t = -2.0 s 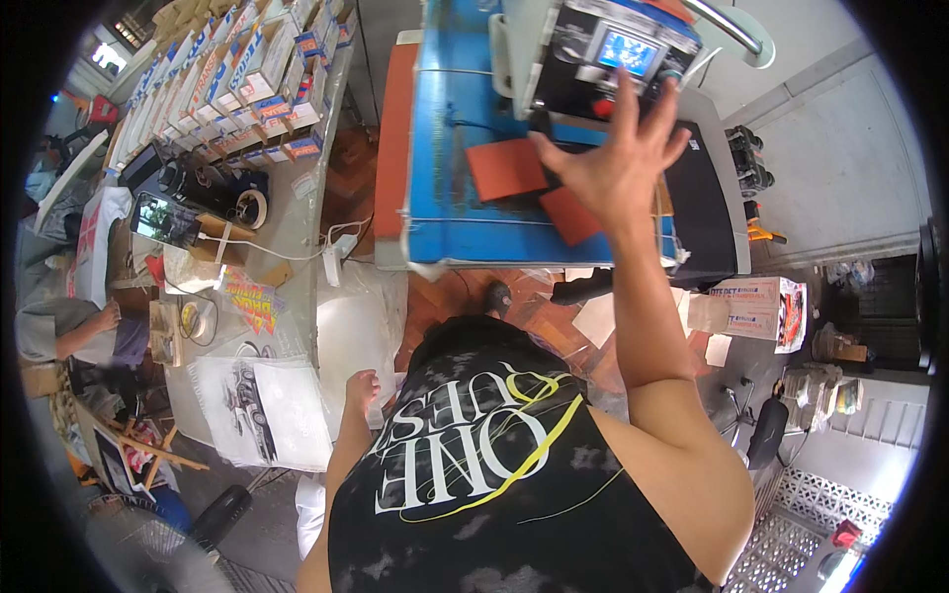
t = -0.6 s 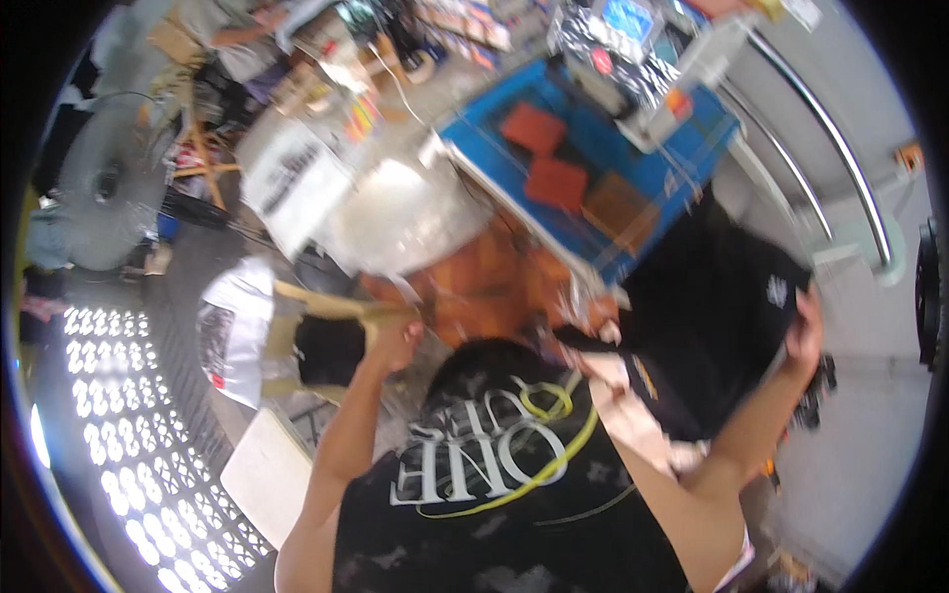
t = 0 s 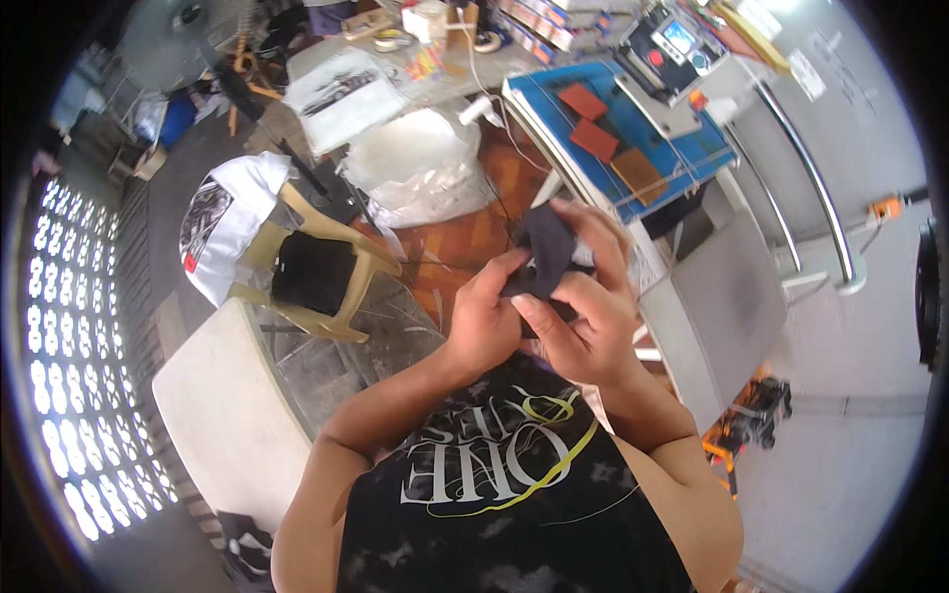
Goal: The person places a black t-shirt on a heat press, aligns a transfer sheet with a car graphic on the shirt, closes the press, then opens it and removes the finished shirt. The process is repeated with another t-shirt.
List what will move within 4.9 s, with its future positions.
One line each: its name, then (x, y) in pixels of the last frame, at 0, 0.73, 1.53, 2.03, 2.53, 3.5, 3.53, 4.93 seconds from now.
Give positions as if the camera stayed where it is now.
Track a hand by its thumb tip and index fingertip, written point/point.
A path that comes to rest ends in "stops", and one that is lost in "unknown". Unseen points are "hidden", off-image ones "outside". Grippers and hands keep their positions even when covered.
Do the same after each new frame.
black t-shirt with orange car print: (546, 255) (416, 569) outside outside (241, 539) (241, 539) (241, 539) hidden
blue and white heat press head: (630, 119) (630, 119) (630, 119) (630, 119) (630, 119) (634, 115) (633, 114) (615, 105)
left hand: (532, 296)/(525, 251) outside unknown
right hand: (514, 302)/(541, 270) (399, 400)/(382, 406) unknown

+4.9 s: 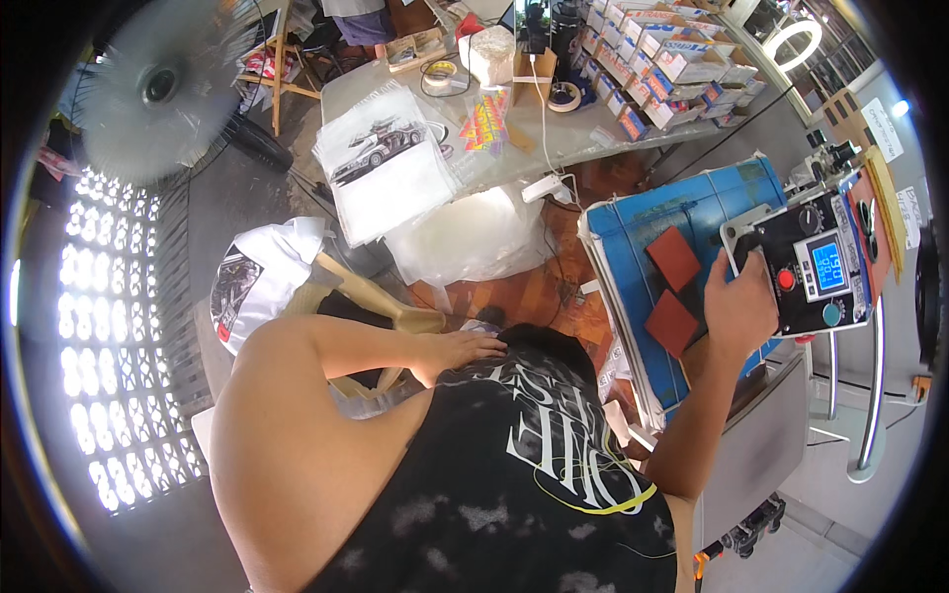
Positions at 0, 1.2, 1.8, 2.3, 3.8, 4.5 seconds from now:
black t-shirt with Back to the Future logo: hidden (742, 257) (766, 275) (724, 257) (675, 487) (646, 362)
blue and white heat press head: (712, 267) (782, 382) (796, 454) stops
left hand: (445, 384)/(498, 353) (640, 221)/(637, 218) (754, 208)/(761, 198) (628, 141)/(633, 146) (683, 410)/(696, 409) (590, 194)/(616, 194)
right hand: (727, 254)/(751, 258) (766, 444)/(762, 466) (716, 349)/(746, 354) (689, 410)/(702, 379) (706, 567)/(759, 551) (718, 510)/(728, 500)

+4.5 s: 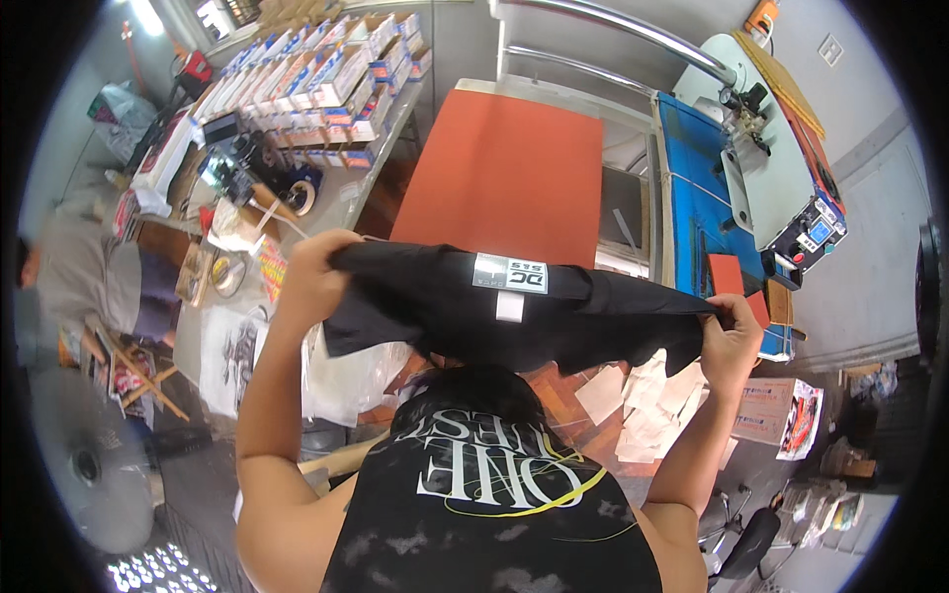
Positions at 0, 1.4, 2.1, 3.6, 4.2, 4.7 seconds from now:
black t-shirt with Back to the Future logo: (512, 311) (490, 147) (508, 213) (507, 199) (511, 202) (504, 205)
left hand: (347, 266)/(359, 246) (282, 82)/(280, 88) (434, 86)/(432, 89) (481, 130)/(491, 123) (375, 232)/(386, 235) (365, 255)/(374, 258)
right hand: (709, 316)/(707, 301) (765, 197)/(763, 188) (629, 130)/(630, 132) (550, 145)/(567, 130) (617, 308)/(607, 310) (618, 319)/(608, 321)

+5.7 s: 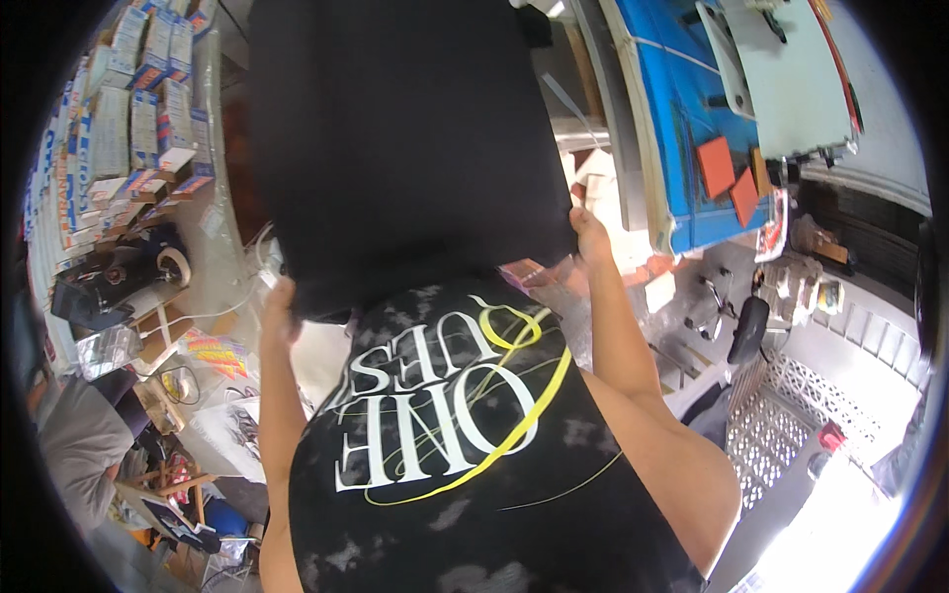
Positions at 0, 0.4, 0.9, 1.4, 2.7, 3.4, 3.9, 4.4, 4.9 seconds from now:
black t-shirt with Back to the Future logo: (408, 141) (400, 114) (393, 120) (397, 123) (398, 115) (402, 121) (401, 109) stops
DeLorean car transfer sheet: (242, 433) (242, 433) (242, 433) (242, 433) (242, 433) (242, 433) (266, 443) stops
left hand: (289, 280)/(302, 270) (235, 123)/(287, 119) (219, 90)/(234, 82) (226, 90)/(237, 82) (289, 30)/(273, 16) (318, 255)/(335, 249) (273, 371)/(262, 385) (290, 386)/(278, 398) (246, 490)/(251, 497)
right hand: (571, 213)/(559, 216) (544, 59)/(508, 70) (545, 17)/(543, 17) (552, 21)/(539, 22) outside (556, 183)/(537, 184) (539, 108)/(556, 85) (486, 125)/(500, 90) (485, 129)/(494, 97)

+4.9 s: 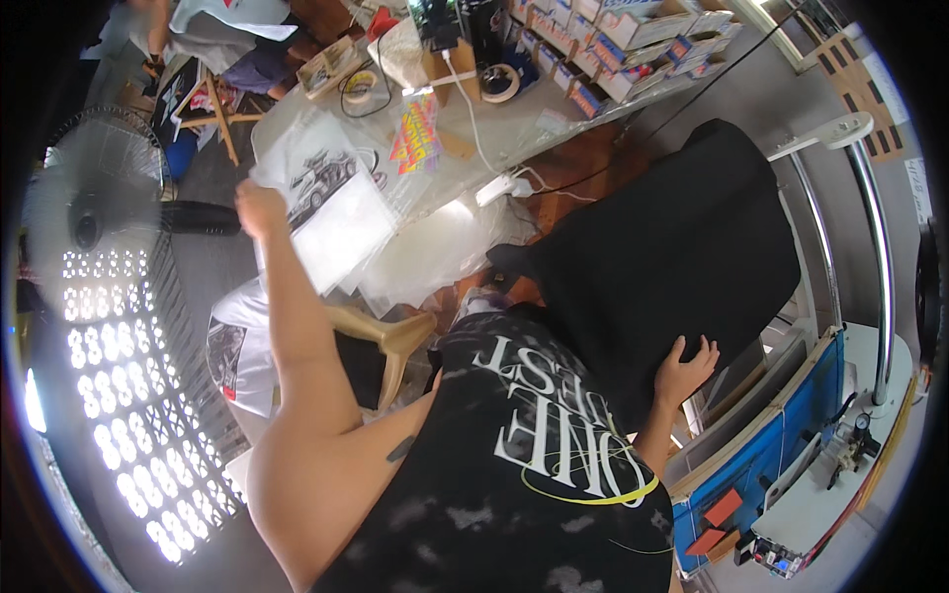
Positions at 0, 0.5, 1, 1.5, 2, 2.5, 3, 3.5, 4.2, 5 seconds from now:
DeLorean car transfer sheet: (319, 193) (520, 166) (630, 293) (627, 294) (627, 293) (675, 277) (687, 266) stops
left hand: (266, 178)/(254, 185) (580, 276)/(583, 267) (691, 263)/(701, 257) (730, 222)/(749, 226) (731, 222)/(752, 237) (655, 144)/(654, 143) (620, 251)/(654, 235) (628, 246)/(658, 232) (603, 249)/(621, 240) (599, 249)/(620, 238)
right hand: (684, 340)/(706, 336) (668, 306)/(646, 296) (649, 350)/(646, 343) (648, 355)/(642, 351) (648, 353)/(641, 351) (699, 324)/(695, 319) (659, 340)/(690, 339) (663, 335)/(693, 335) (650, 367)/(670, 361) (648, 369)/(667, 363)

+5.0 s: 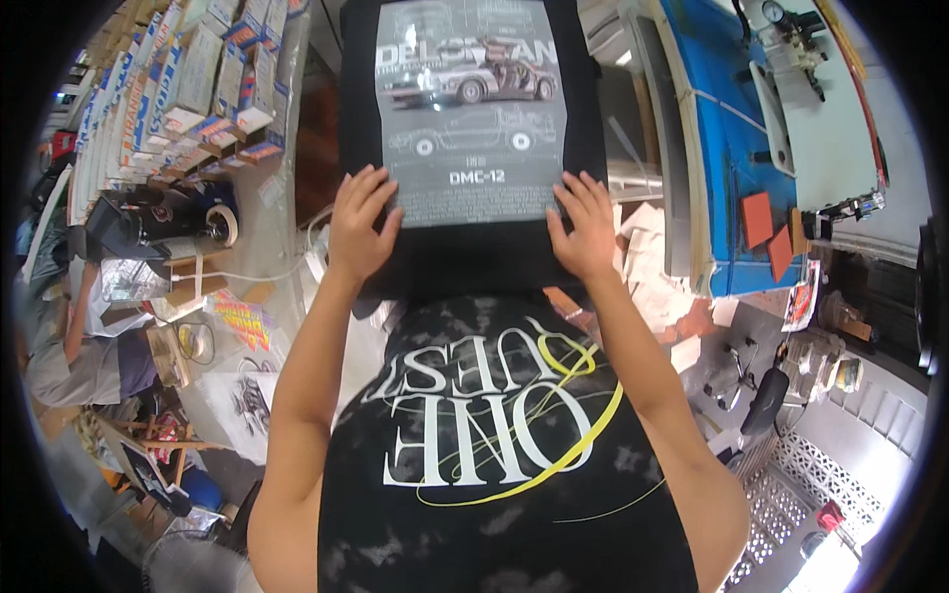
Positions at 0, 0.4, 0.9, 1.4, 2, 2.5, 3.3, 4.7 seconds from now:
black t-shirt with Back to the Future logo: (472, 141) (472, 141) (472, 141) (472, 141) (466, 127) (467, 118) (465, 115) (476, 130)
left hand: (396, 211)/(393, 185) (398, 206)/(394, 180) (398, 210)/(394, 183) (360, 162)/(359, 156) (293, 80)/(319, 73) (268, 84)/(281, 73) (263, 84)/(279, 70) (386, 232)/(382, 206)
right hand: (553, 212)/(559, 189) (553, 207)/(558, 184) (552, 211)/(558, 186) (587, 152)/(595, 146) (627, 64)/(614, 58) (650, 77)/(638, 67) (647, 69)/(636, 62) (780, 192)/(795, 190)

